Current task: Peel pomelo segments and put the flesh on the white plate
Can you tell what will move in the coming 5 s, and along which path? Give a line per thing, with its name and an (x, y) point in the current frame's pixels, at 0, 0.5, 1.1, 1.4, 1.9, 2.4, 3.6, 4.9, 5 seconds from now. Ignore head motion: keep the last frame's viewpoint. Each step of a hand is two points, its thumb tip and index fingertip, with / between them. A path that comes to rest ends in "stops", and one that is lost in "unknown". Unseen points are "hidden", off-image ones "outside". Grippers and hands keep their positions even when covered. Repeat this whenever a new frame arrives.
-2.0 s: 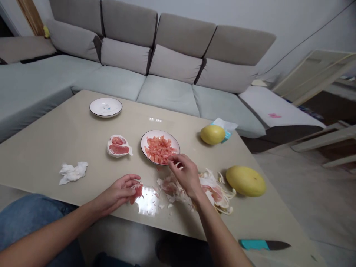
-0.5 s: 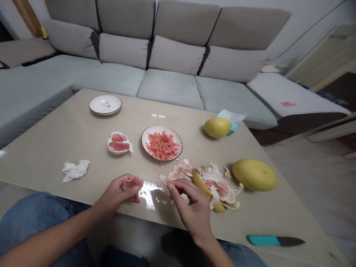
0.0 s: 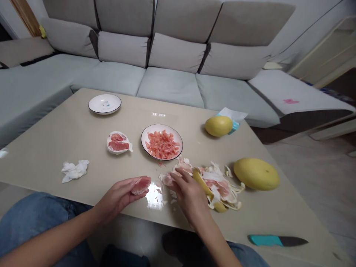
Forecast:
pink pomelo segment: (141, 185) (149, 188) (153, 192) (151, 194) (149, 195) (149, 195) (150, 198) (146, 203) (144, 202)
left hand: (137, 181)/(147, 179) (152, 204)/(148, 189) (152, 207)/(151, 202) (155, 207)/(148, 196) (153, 205)/(148, 190) (151, 208)/(145, 187) (151, 202)/(151, 189) (153, 212)/(154, 199) (152, 210)/(154, 198)
right hand: (173, 180)/(168, 176) (153, 197)/(150, 194) (155, 198)/(154, 201) (154, 199)/(152, 201) (155, 201)/(152, 203) (149, 205)/(149, 206) (157, 205)/(154, 205) (152, 210)/(162, 215) (152, 206)/(161, 212)

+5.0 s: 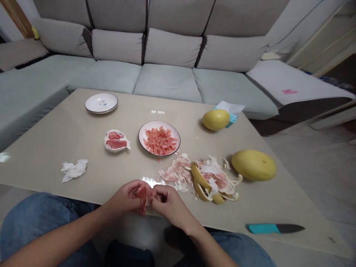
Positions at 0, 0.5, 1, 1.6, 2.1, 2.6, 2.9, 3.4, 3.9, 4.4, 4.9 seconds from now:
pink pomelo segment: (142, 197) (142, 199) (141, 200) (141, 196) (140, 198) (139, 199) (139, 199) (141, 195) (136, 181) stops
thin pale pomelo membrane: hidden hidden (154, 200) (153, 194) (153, 195) (153, 195) (153, 195) (158, 192) (171, 177) hidden hidden
left hand: (150, 203)/(152, 193) (150, 200)/(151, 196) (150, 208)/(150, 204) (148, 197)/(150, 196) (146, 196)/(145, 198) (145, 197)/(145, 200) (145, 196)/(145, 200) (140, 190)/(143, 190) (137, 175)/(142, 175) (144, 191)/(141, 174) (141, 184)/(144, 173)
right hand: (150, 200)/(158, 206) (152, 203)/(159, 210) (162, 204)/(170, 208) (153, 197)/(151, 179) (155, 191)/(153, 196) (157, 192)/(155, 198) (156, 192)/(157, 199) (160, 187)/(161, 190) (179, 177)/(171, 175) (150, 195)/(145, 189) (161, 185)/(161, 188)

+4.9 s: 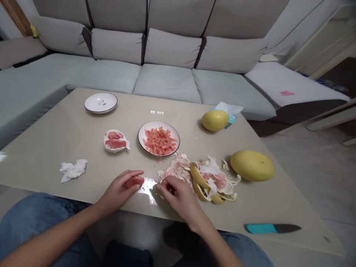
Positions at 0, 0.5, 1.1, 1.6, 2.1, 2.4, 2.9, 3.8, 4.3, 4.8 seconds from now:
pink pomelo segment: (135, 181) (141, 192) (139, 194) (137, 195) (136, 195) (139, 194) (136, 192) (131, 188) (126, 187) (129, 192)
left hand: (140, 184)/(143, 174) (137, 195)/(141, 194) (140, 195)/(144, 194) (143, 201)/(146, 198) (144, 202)/(145, 199) (142, 199)/(142, 196) (142, 196)/(142, 192) (138, 188)/(138, 186) (139, 190)/(138, 190) (139, 191)/(143, 190)
right hand: (161, 185)/(160, 189) (162, 185)/(159, 184) (150, 202)/(147, 194) (148, 200)/(144, 197) (143, 199)/(146, 199) (147, 194)/(148, 194) (153, 187)/(150, 189) (149, 195)/(144, 185) (145, 196)/(145, 192) (146, 196)/(143, 193)

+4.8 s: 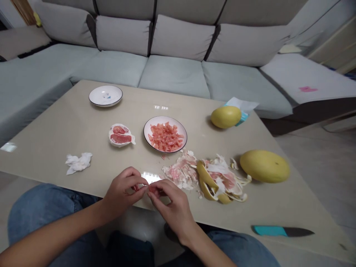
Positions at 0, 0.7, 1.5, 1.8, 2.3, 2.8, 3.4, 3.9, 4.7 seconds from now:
pink pomelo segment: (135, 188) (135, 188) (135, 176) (136, 180) (137, 175) (143, 177) (144, 182) (145, 185) (145, 186)
small piece of pomelo flesh: (151, 189) (152, 189) (156, 183) (164, 177) (178, 145) hidden hidden hidden hidden
left hand: (145, 187)/(149, 187) (145, 188)/(149, 187) (141, 179)/(145, 178) (142, 172)/(144, 178) (143, 175)/(143, 173) (148, 181)/(146, 176) (150, 188)/(149, 181) (150, 191)/(150, 186) (149, 192)/(149, 189)
right hand: (152, 193)/(149, 190) (151, 192)/(148, 189) (161, 183)/(153, 184) (165, 175)/(162, 173) (180, 147)/(177, 143) (154, 185)/(154, 176) (153, 187)/(152, 186) (156, 190)/(152, 193) (154, 189)/(152, 190)

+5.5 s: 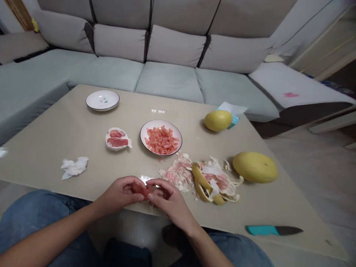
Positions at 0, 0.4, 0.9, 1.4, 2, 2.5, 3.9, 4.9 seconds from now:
pink pomelo segment: (140, 190) (140, 190) (134, 188) (130, 188) (130, 192) (130, 195) hidden (129, 194)
small piece of pomelo flesh: hidden hidden (153, 192) (152, 190) (148, 190) (146, 194) (146, 191) (145, 191)
left hand: (146, 197)/(145, 192) (145, 195)/(145, 191) (144, 193)/(142, 188) (142, 192)/(142, 191) (143, 191)/(145, 193) (137, 193)/(141, 196) stops
right hand: (147, 195)/(146, 186) (151, 193)/(150, 189) (155, 186)/(154, 184) (153, 186)/(153, 183) (148, 189)/(149, 185) (145, 193)/(144, 190) (147, 195)/(146, 185) (148, 196)/(146, 186)

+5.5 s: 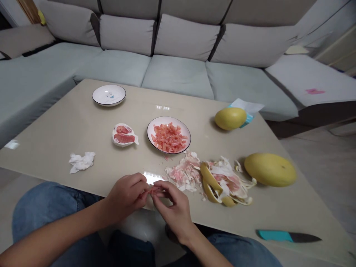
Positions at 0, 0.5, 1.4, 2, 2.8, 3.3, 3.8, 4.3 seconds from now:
pink pomelo segment: (137, 191) (138, 191) (138, 187) (138, 190) (136, 185) (137, 190) (135, 182) (134, 177)
small piece of pomelo flesh: (154, 191) (154, 187) (153, 190) (152, 189) (152, 191) (154, 196) (155, 193) (154, 181)
left hand: (144, 191)/(147, 193) (143, 189)/(146, 191) (145, 189)/(148, 191) (144, 191)/(147, 194) (143, 188)/(145, 191) (143, 193)/(147, 196) (142, 184)/(147, 184) (143, 178)/(144, 181)
right hand: (154, 194)/(153, 185) (156, 189)/(160, 180) (151, 193)/(149, 190) (154, 188)/(151, 190) (156, 192)/(149, 192) (152, 196)/(150, 198) (156, 192)/(152, 193) (166, 178)/(155, 177)

